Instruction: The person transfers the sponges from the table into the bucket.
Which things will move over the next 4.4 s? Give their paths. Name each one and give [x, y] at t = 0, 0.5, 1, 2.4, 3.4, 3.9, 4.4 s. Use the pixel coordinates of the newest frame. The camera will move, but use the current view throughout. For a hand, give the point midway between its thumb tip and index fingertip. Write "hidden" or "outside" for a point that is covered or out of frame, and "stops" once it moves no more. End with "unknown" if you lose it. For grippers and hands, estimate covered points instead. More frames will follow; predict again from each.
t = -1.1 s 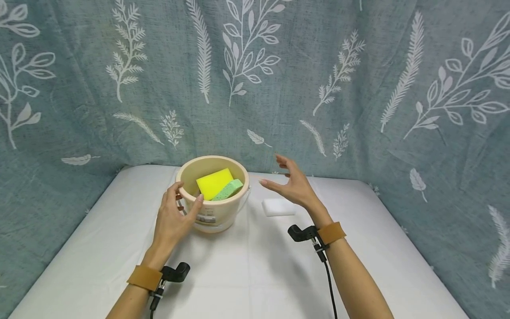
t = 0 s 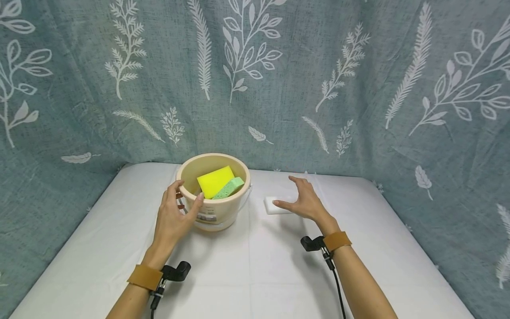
white rectangular sponge: [280, 205] [280, 205] [280, 205] [280, 202] [278, 178] [265, 169] [237, 164]
right hand: [287, 188] [288, 194] [288, 198] [290, 199] [287, 178] [276, 168] [249, 163]

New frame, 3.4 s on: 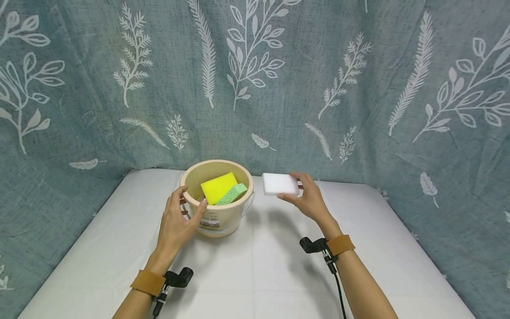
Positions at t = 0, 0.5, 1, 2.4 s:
white rectangular sponge: [280, 184] [268, 175] [240, 170] [215, 193]
right hand: [290, 184] [278, 174] [252, 169] [231, 175]

